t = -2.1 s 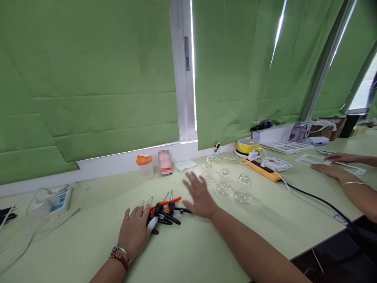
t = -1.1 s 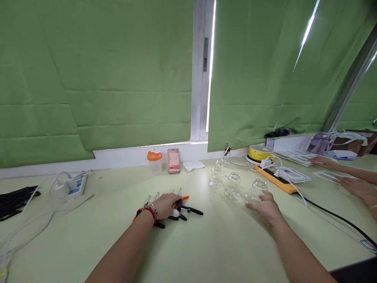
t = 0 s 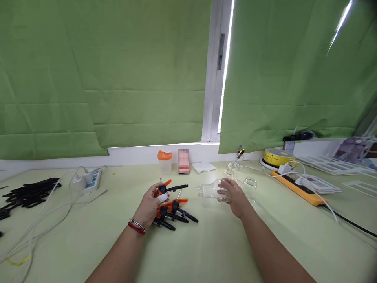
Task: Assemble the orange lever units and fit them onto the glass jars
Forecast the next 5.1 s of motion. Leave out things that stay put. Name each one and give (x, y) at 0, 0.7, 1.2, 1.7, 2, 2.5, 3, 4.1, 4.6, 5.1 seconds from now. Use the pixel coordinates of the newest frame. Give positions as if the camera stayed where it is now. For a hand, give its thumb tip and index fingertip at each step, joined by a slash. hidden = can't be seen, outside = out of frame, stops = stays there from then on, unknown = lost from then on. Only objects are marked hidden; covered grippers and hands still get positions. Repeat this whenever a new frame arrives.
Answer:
clear glass jar: (214, 191) (203, 198) (201, 199) stops
orange and black lever unit: (166, 189) (178, 198) stops
left hand: (169, 194)/(165, 185) (184, 206)/(180, 192) (185, 209)/(183, 194) (186, 209)/(182, 194) (185, 207)/(182, 193) (184, 206)/(181, 193) (183, 206)/(180, 193) (183, 207)/(179, 194) (183, 207)/(180, 194) (183, 210)/(183, 195)
right hand: (222, 181)/(222, 180) (213, 187)/(210, 191) (211, 189)/(208, 190) (210, 189)/(206, 188) (209, 192)/(205, 186) (209, 192)/(205, 186) (209, 196)/(204, 186) (210, 197)/(204, 185) (210, 197)/(204, 184) (211, 201)/(205, 184)

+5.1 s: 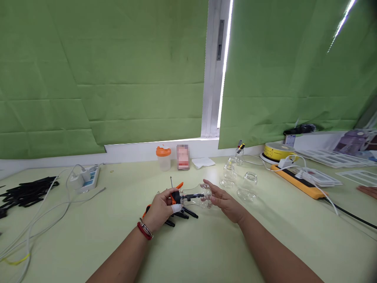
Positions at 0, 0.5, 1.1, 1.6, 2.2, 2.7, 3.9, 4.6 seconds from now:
right hand: (211, 197)/(205, 180) (211, 205)/(203, 183) (209, 196)/(203, 184) (209, 211)/(205, 184) (207, 212)/(204, 187) (208, 197)/(203, 184) (211, 188)/(203, 184) (211, 196)/(205, 183)

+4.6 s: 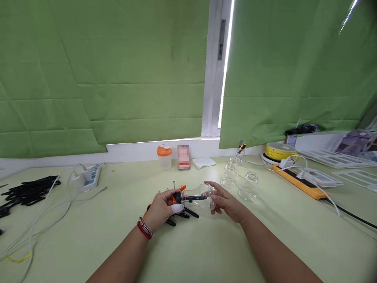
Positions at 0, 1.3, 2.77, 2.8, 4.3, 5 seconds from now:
right hand: (212, 195)/(206, 183) (210, 197)/(205, 182) (211, 194)/(204, 185) (211, 193)/(204, 185) (210, 194)/(203, 182) (211, 190)/(203, 191)

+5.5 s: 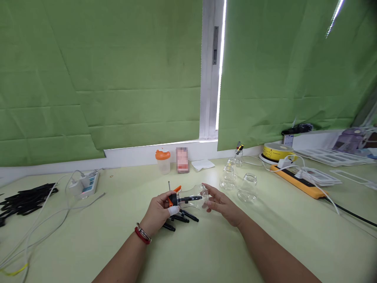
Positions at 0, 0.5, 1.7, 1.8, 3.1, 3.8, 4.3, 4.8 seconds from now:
clear glass jar: (196, 197) (197, 200) (197, 199) (197, 199) (198, 201) (202, 193) (201, 182) (202, 177)
orange and black lever unit: (174, 200) (175, 200) (176, 200) (176, 200) (177, 202) (197, 179) (202, 170) (202, 164)
left hand: (180, 208)/(179, 193) (181, 209)/(180, 194) (181, 209)/(180, 193) (182, 209)/(181, 193) (181, 210)/(182, 196) (174, 204)/(176, 189) (171, 213)/(180, 200) (171, 213)/(175, 210)
right hand: (207, 201)/(203, 184) (210, 193)/(201, 193) (208, 194)/(201, 191) (208, 193)/(201, 191) (208, 192)/(201, 194) (202, 201)/(205, 184) (200, 188)/(207, 178) (211, 185)/(213, 172)

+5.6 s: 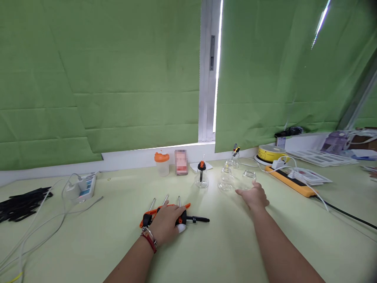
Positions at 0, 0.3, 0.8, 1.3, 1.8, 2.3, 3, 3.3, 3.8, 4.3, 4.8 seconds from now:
clear glass jar: (247, 183) (233, 178) (215, 187) (204, 199) (199, 203) (198, 203) (200, 204) (202, 209) (197, 201) (198, 202) (196, 199)
orange and black lever unit: (184, 217) (183, 216) (171, 195) (176, 199) (179, 201) (177, 201) (180, 203) (181, 204) (177, 200) stops
left hand: (182, 227)/(190, 213) (183, 223)/(186, 218) (175, 201)/(173, 189) (178, 207)/(178, 192) (182, 210)/(183, 195) (181, 209)/(182, 194) (184, 211)/(187, 196) (185, 211)/(187, 197) (182, 207)/(183, 194) unknown
right hand: (238, 188)/(252, 182) (227, 183)/(239, 170) (224, 198)/(218, 180) (211, 209)/(201, 189) (204, 216)/(196, 192) (203, 217)/(197, 188) (204, 193)/(201, 193) (206, 187)/(203, 199) (206, 195)/(201, 185) (208, 186)/(201, 192) (206, 193)/(202, 190)

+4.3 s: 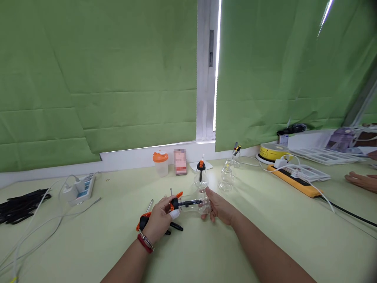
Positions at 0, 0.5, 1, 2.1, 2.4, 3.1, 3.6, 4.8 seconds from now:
right hand: (207, 188)/(200, 193) (205, 195)/(201, 191) (206, 197)/(201, 186) (206, 194)/(200, 189) (205, 196)/(200, 186) (206, 196)/(202, 184) (205, 197)/(202, 185) (206, 192)/(203, 188)

